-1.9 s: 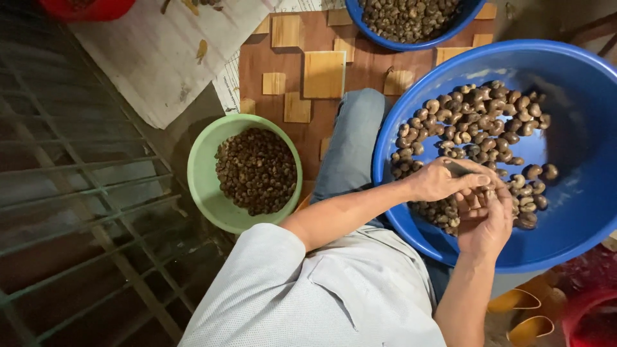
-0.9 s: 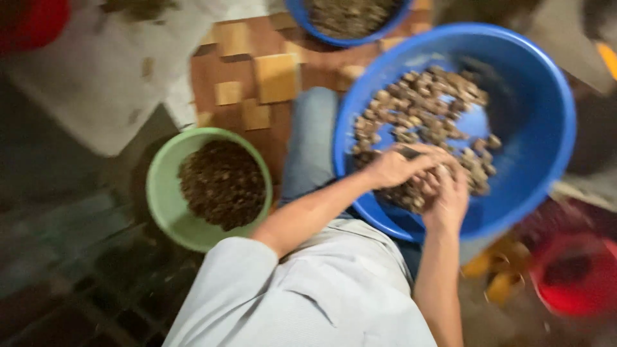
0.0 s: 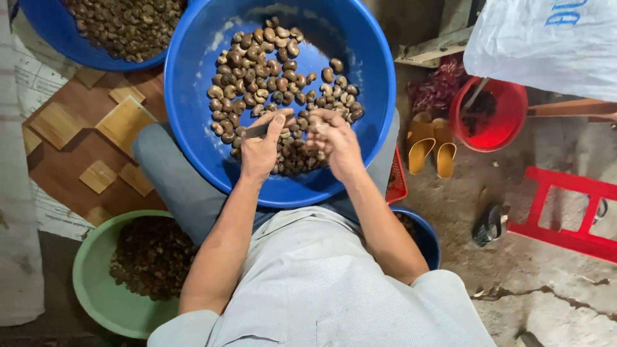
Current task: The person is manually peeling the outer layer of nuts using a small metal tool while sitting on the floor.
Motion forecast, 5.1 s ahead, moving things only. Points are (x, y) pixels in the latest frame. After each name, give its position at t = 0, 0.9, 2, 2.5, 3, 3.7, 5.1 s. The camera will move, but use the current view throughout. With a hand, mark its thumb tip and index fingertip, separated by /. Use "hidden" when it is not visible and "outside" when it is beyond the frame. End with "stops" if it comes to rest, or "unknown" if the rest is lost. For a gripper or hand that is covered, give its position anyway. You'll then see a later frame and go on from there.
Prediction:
small flat metal peeling knife: (260, 129) (259, 126) (247, 121) (249, 122) (258, 129) (266, 131) (266, 129)
left hand: (279, 116)/(290, 112) (273, 118)/(280, 114) (258, 109)/(268, 104) (262, 112)/(269, 106) (276, 117)/(286, 108) (282, 119)/(289, 111) (284, 119)/(293, 110)
right hand: (321, 124)/(316, 114) (404, 243)/(411, 242) (325, 75)/(326, 59) (333, 89)/(334, 82) (305, 115)/(307, 101) (298, 121)/(303, 101) (303, 126)/(301, 103)

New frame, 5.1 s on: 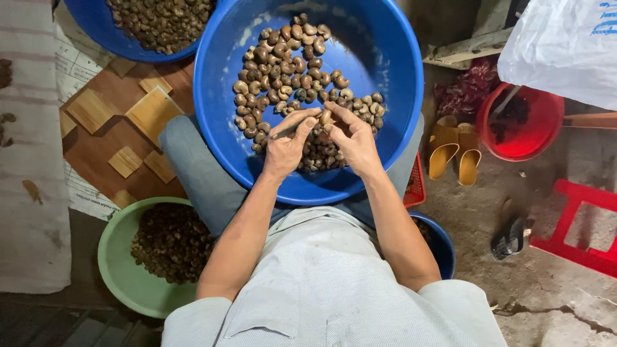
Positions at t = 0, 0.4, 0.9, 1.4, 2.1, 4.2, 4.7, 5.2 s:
small flat metal peeling knife: (292, 129) (294, 132) (292, 132) (288, 130) (284, 131) (278, 125) stops
brown cashew nut: (327, 117) (331, 118) (326, 117) (326, 117) (374, 133) hidden hidden hidden
left hand: (310, 121)/(320, 111) (313, 121)/(321, 110) (310, 121)/(319, 113) (313, 120)/(321, 111) (309, 122)/(316, 117) (296, 115)/(302, 112) (297, 117)/(303, 114) (295, 115)/(300, 110)
right hand: (329, 127)/(328, 104) (333, 120)/(330, 100) (329, 123)/(325, 105) (335, 123)/(327, 106) (381, 138)/(375, 124) unknown

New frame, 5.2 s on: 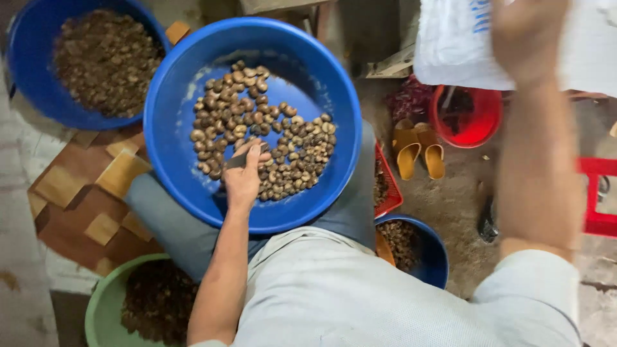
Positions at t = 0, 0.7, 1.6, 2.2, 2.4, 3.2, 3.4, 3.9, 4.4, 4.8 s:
small flat metal peeling knife: (240, 160) (216, 160) (196, 151) (210, 150) (209, 151) (245, 160) (249, 162) stops
left hand: (255, 148)/(260, 142) (225, 144)/(232, 134) (203, 135)/(211, 123) (217, 136)/(223, 124) (220, 135)/(224, 125) (261, 146)/(269, 134) (267, 151)/(276, 142) stops
right hand: (407, 30)/outside (239, 114)/(224, 103) (249, 153)/(246, 149) (261, 118)/(255, 109) (273, 118)/(271, 114) (282, 149)/(281, 132) (281, 152)/(281, 134) (285, 156)/(283, 140) stops

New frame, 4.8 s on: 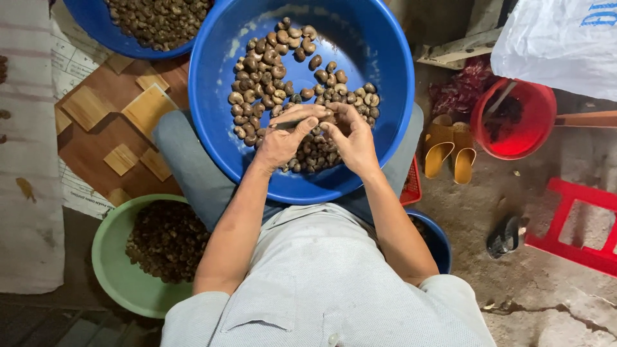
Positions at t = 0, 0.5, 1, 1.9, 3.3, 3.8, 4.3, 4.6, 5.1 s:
brown cashew nut: (326, 118) (323, 116) (321, 114) (321, 111) (323, 110) (327, 106) (327, 105) (324, 105) (320, 109)
left hand: (314, 114)/(325, 107) (312, 113)/(320, 104) (309, 111)/(318, 102) (313, 111)/(321, 99) (312, 109)/(322, 100) (311, 110)/(321, 101) (307, 108)/(316, 99) (309, 107)/(316, 99) (318, 111)/(322, 103)
right hand: (327, 125)/(328, 108) (324, 123)/(327, 102) (323, 120)/(322, 105) (324, 113)/(324, 96) (322, 115)/(325, 96) (327, 113)/(330, 100) (329, 112)/(330, 98) (326, 111)/(328, 97) (316, 113)/(322, 95)

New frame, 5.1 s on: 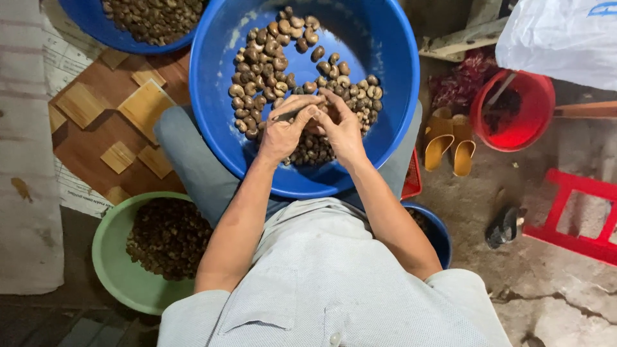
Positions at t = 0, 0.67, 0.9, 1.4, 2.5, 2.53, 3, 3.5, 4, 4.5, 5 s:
small flat metal peeling knife: (289, 115) (288, 115) (281, 114) (278, 114) (266, 109) (266, 110) (273, 114) stops
brown cashew nut: (320, 105) (322, 108) (373, 116) hidden hidden hidden hidden hidden hidden hidden hidden
left hand: (318, 108)/(322, 100) (311, 109)/(317, 102) (306, 103)/(312, 100) (296, 103)/(301, 100) (283, 94)/(290, 90) (283, 95)/(291, 90) (292, 98)/(301, 92) (297, 105)/(307, 103) (298, 106)/(309, 98) stops
right hand: (315, 109)/(322, 91) (322, 112)/(316, 97) (375, 120)/(365, 103) (414, 206)/(417, 207) (326, 75)/(324, 62) (327, 75)/(324, 64) (313, 100)/(315, 91) (322, 112)/(322, 98) (320, 111)/(319, 94) (328, 109)/(320, 97) (327, 109)/(320, 97)

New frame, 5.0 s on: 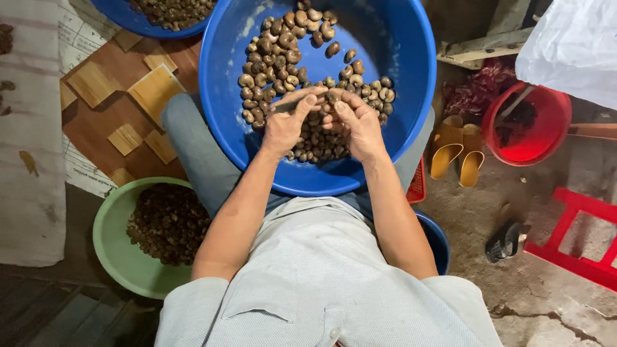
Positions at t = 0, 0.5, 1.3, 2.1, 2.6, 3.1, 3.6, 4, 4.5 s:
small flat metal peeling knife: (289, 106) (296, 108) (291, 103) (293, 104) (298, 109) (290, 109) (291, 103) (281, 105) (250, 100)
brown cashew nut: (333, 96) (331, 100) (329, 101) (334, 101) (331, 107) (375, 113) hidden hidden hidden
left hand: (311, 98)/(323, 90) (321, 101)/(329, 96) (315, 95)/(322, 90) (317, 96)/(328, 94) (321, 100)/(331, 93) (314, 101)/(320, 99) (311, 96)/(313, 91) (294, 92)/(302, 87) (258, 84)/(268, 72)
right hand: (340, 103)/(334, 91) (333, 109)/(335, 89) (328, 111)/(334, 95) (337, 102)/(337, 92) (334, 111)/(335, 92) (371, 119)/(377, 101) (419, 231)/(424, 228) (445, 188)/(455, 181) (299, 66)/(296, 53)

